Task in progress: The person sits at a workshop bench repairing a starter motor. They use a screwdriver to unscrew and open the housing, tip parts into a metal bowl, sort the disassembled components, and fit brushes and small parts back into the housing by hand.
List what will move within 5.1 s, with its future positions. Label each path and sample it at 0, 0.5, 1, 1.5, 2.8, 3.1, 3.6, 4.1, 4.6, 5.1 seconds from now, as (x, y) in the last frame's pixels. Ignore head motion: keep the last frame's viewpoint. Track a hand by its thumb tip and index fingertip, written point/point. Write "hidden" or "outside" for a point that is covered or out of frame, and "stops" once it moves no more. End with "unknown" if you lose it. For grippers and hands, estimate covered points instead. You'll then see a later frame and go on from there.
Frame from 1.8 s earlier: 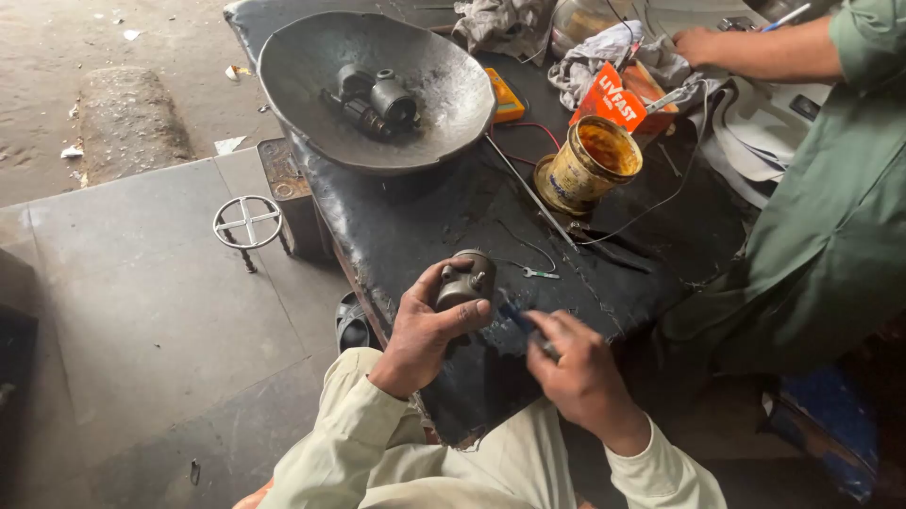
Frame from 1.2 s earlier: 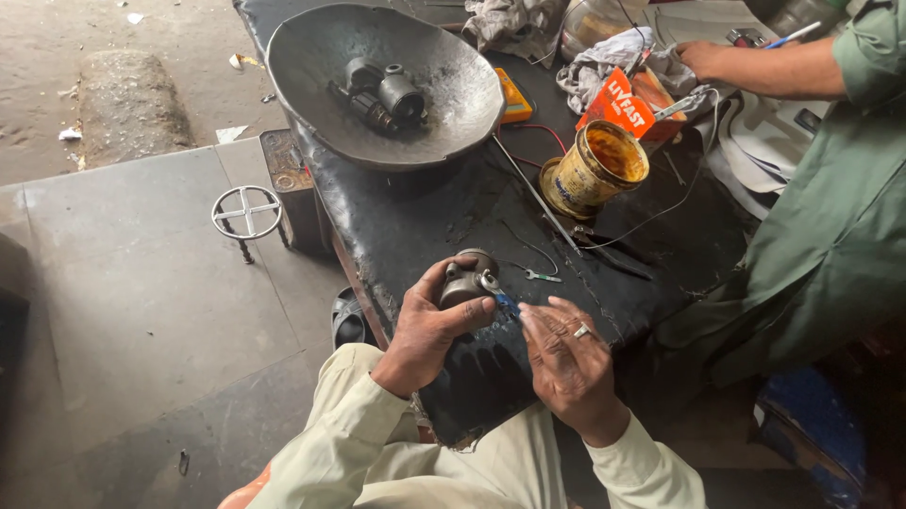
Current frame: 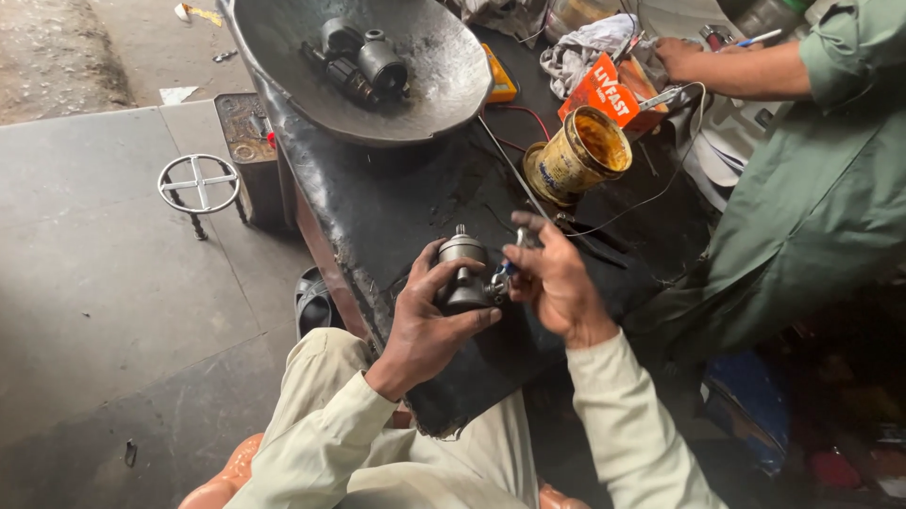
assembled starter motor: (463, 271) (459, 272) (467, 266) (479, 278) (469, 281) (471, 280) (446, 266) (440, 278) (451, 285) (632, 276)
blue-handled spanner: (507, 267) (521, 313) (498, 309) (507, 270) (506, 306) (511, 311) (550, 232) (516, 247) stops
left hand: (495, 320)/(481, 269) (491, 315)/(473, 266) (493, 319)/(489, 273) (504, 337)/(497, 289) (489, 323)/(480, 279) (495, 328)/(482, 283) (466, 306)/(451, 261) (432, 275)/(438, 242) (407, 249)/(452, 246) (464, 222)/(461, 210)
right hand: (513, 247)/(513, 225) (532, 300)/(524, 304) (480, 313)/(498, 295) (507, 230)/(507, 231) (510, 314)/(520, 310) (512, 319)/(517, 320) (554, 255)/(553, 265) (503, 309)/(505, 304) (525, 256)/(532, 220) (624, 298)/(648, 275)

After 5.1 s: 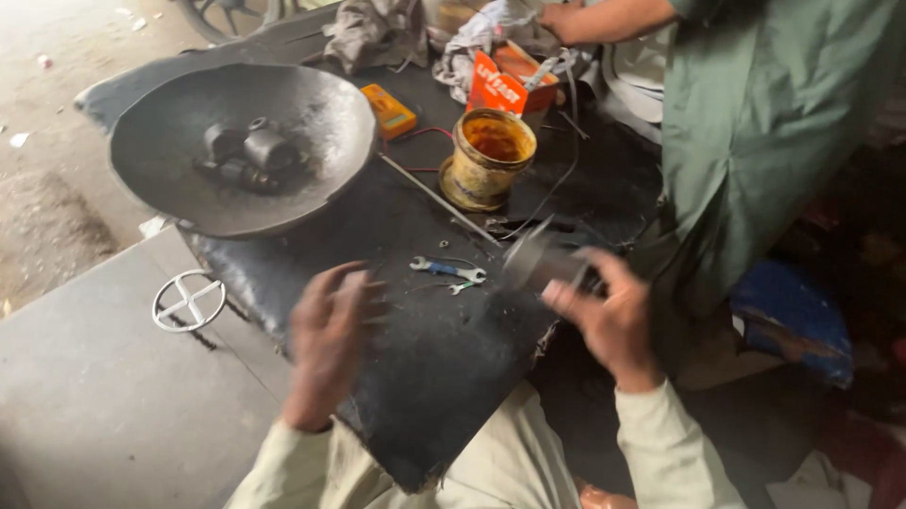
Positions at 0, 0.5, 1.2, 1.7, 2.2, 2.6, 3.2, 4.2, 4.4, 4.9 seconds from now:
assembled starter motor: (546, 267) (582, 158) (520, 170) stops
wide metal bowl: (243, 148) (252, 159) (296, 247) (282, 242) (272, 233) (281, 197) (255, 183) stops
cylindrical motor housing: (270, 150) (270, 150) (270, 150) (326, 226) (392, 166) (440, 237) (440, 293) (472, 274) (464, 283) (467, 293)
long through bolt: hidden hidden hidden hidden (312, 187) (371, 249) (386, 295) (339, 290) (329, 289) (356, 312)
flat metal washer: hidden hidden hidden hidden hidden hidden hidden (454, 293) (446, 303) (447, 312)
flat metal washer: hidden hidden hidden hidden hidden hidden hidden (369, 303) (341, 308) (362, 307)
left hand: (358, 279)/(362, 263) (228, 211)/(238, 217) (275, 330)/(294, 322) (260, 335)/(290, 328) (282, 321)/(300, 307) (294, 273)/(310, 269) (395, 305)/(400, 296) (366, 297)/(372, 292) (337, 299)/(344, 296) (370, 314)/(370, 299)
right hand: (550, 290)/(570, 256) (565, 177)/(598, 149) (596, 218)/(605, 206) (312, 244)/(346, 219) (393, 145)/(386, 141) (462, 213)/(438, 214) (469, 270)/(449, 271) (498, 250)/(472, 265) (490, 257)/(463, 264) (496, 266)/(460, 270)

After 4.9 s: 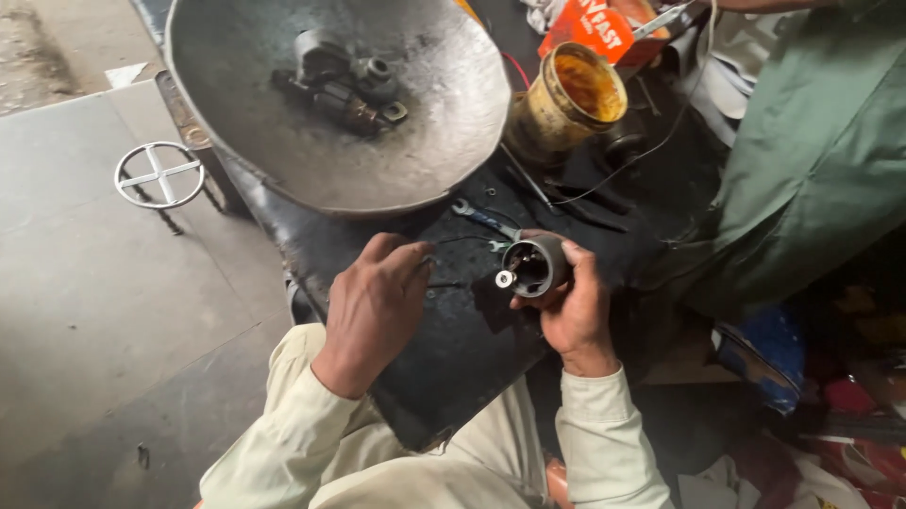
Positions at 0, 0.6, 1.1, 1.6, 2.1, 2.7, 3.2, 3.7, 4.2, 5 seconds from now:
cylindrical motor housing: (537, 266) (522, 264) (519, 260) (534, 253) (533, 255) (533, 258) (538, 255) (548, 256) (555, 262) (532, 255)
small carbon brush with lead: hidden hidden hidden hidden hidden (519, 252) (452, 245) stops
flat metal washer: (428, 262) (401, 271) stops
left hand: (431, 270)/(434, 252) (499, 271)/(485, 278) (494, 264)/(491, 274) (461, 264)/(460, 275) (515, 255)/(496, 252) (511, 260)/(503, 247) (440, 232)/(437, 236) (418, 230)/(420, 222) (440, 238)/(439, 226) (521, 302)/(511, 307)
right hand: (574, 243)/(528, 235) (560, 245)/(520, 228) (558, 245)/(517, 230) (576, 231)/(534, 235) (571, 231)/(524, 240) (571, 231)/(522, 238) (577, 233)/(539, 237) (585, 233)/(536, 225) (592, 233)/(532, 230) (581, 239)/(531, 223)

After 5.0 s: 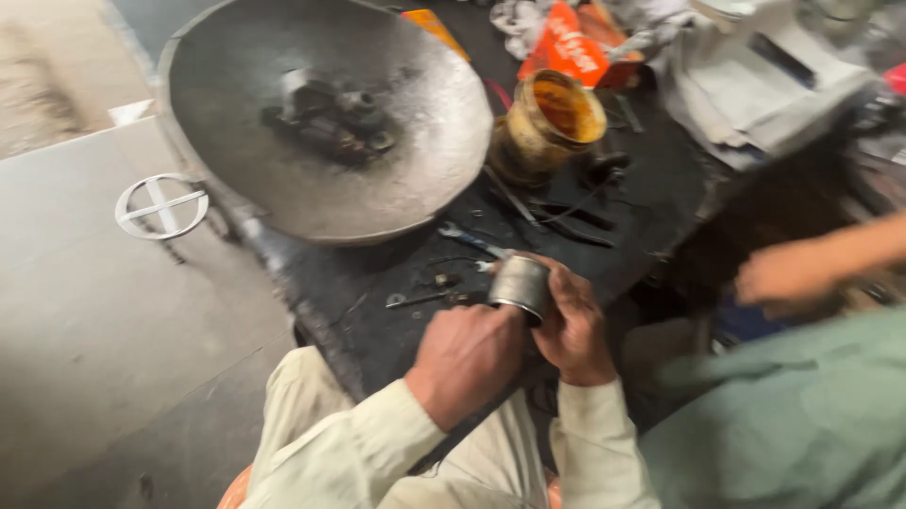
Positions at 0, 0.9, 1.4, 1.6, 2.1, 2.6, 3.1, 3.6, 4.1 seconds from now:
wide metal bowl: (327, 117) (327, 117) (327, 117) (327, 117) (327, 117) (327, 117) (320, 138) (282, 122) (293, 113)
cylindrical motor housing: (520, 288) (550, 298) (546, 297) (547, 299) (553, 301) (530, 307) (517, 304) stops
motor armature: (330, 139) (330, 139) (330, 139) (330, 139) (330, 139) (330, 139) (330, 139) (314, 140) (526, 188)
long through bolt: (422, 298) (422, 298) (422, 298) (425, 307) (393, 297) stops
left hand: (513, 334)/(503, 340) (383, 327)/(381, 324) (395, 310)/(386, 307) (397, 302)/(384, 298) (374, 301)/(368, 295) (369, 303)/(361, 301) (277, 228)/(284, 232) (264, 214)/(274, 218) (272, 209)/(286, 228)
right hand: (568, 271)/(519, 256) (592, 275)/(544, 266) (590, 277)/(544, 269) (590, 279)/(544, 270) (583, 292)/(559, 275) (517, 326)/(541, 278) (446, 183)/(450, 161) (324, 164)/(342, 143) (529, 212)/(535, 184)

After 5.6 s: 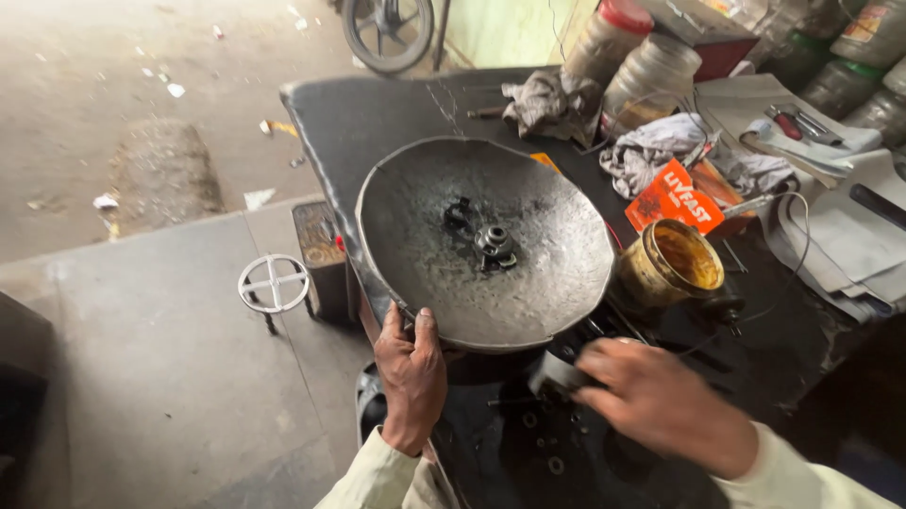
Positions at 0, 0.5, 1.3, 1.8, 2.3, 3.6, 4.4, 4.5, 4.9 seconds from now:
wide metal bowl: (484, 243) (479, 244) (476, 240) (471, 240) (469, 232) (470, 235) (502, 222) stops
motor end cap with mounting lugs: (559, 373) (540, 350) stops
motor nose cover: (494, 242) (494, 242) (607, 353) (597, 383) stops
long through bolt: hidden hidden (475, 246) (475, 246) (475, 246) (475, 246) (496, 236) (498, 235) (511, 229)
black brush holder: (457, 215) (457, 215) (457, 215) (457, 215) (487, 184) hidden (656, 290) (672, 291) (767, 303)
left hand: (427, 309)/(427, 292) (420, 303)/(414, 286) (414, 297)/(404, 277) (410, 299)/(399, 281) (411, 295)/(386, 280) (412, 299)/(387, 284) (481, 245)/(455, 232) (474, 240)/(453, 230) (489, 253)/(485, 252)
right hand: (592, 410)/(590, 387) (513, 271)/(519, 236) (598, 368)/(601, 342) (507, 228)/(509, 218) (501, 176)/(498, 176) (490, 201)/(493, 206) (624, 265)/(620, 266) (638, 264)/(631, 263) (720, 279)/(705, 279)

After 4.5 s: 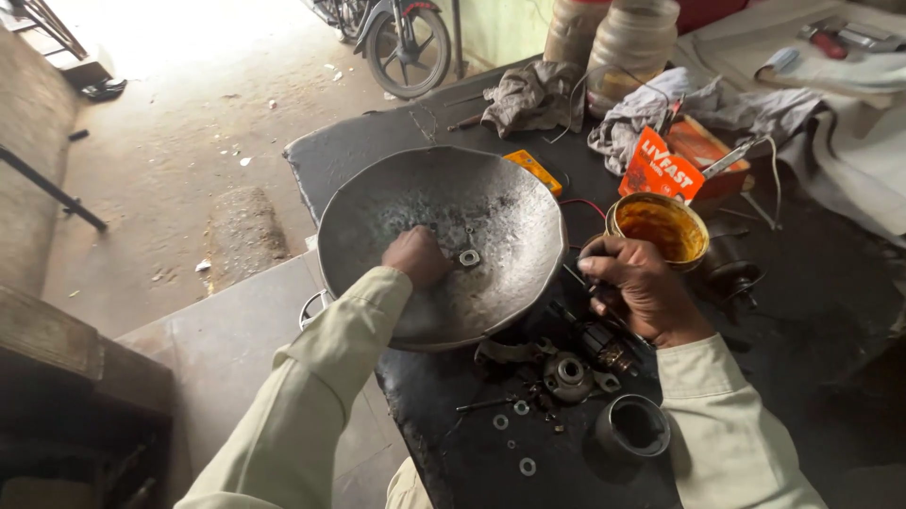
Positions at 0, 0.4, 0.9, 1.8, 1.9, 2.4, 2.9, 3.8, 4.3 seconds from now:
long through bolt: (447, 254) (450, 248) (483, 350) hidden hidden hidden (541, 342) (552, 348) (552, 348)
black brush holder: (597, 290) (676, 293) (740, 394) (758, 439) (756, 436) (712, 457) stops
left hand: (450, 258)/(432, 252) (431, 275)/(433, 274) (467, 377)/(465, 367) (529, 338)/(519, 332) (540, 340)/(522, 336) (519, 345)/(508, 341) (515, 350)/(500, 351) (449, 393)/(445, 379) (458, 382)/(462, 363)
right hand: (588, 261)/(584, 261) (662, 267)/(652, 268) (700, 395)/(704, 385) (706, 432)/(707, 418) (709, 437)/(703, 417) (697, 417)/(697, 406) (683, 405)/(689, 397) (768, 396)/(763, 385) (689, 399)/(689, 383)

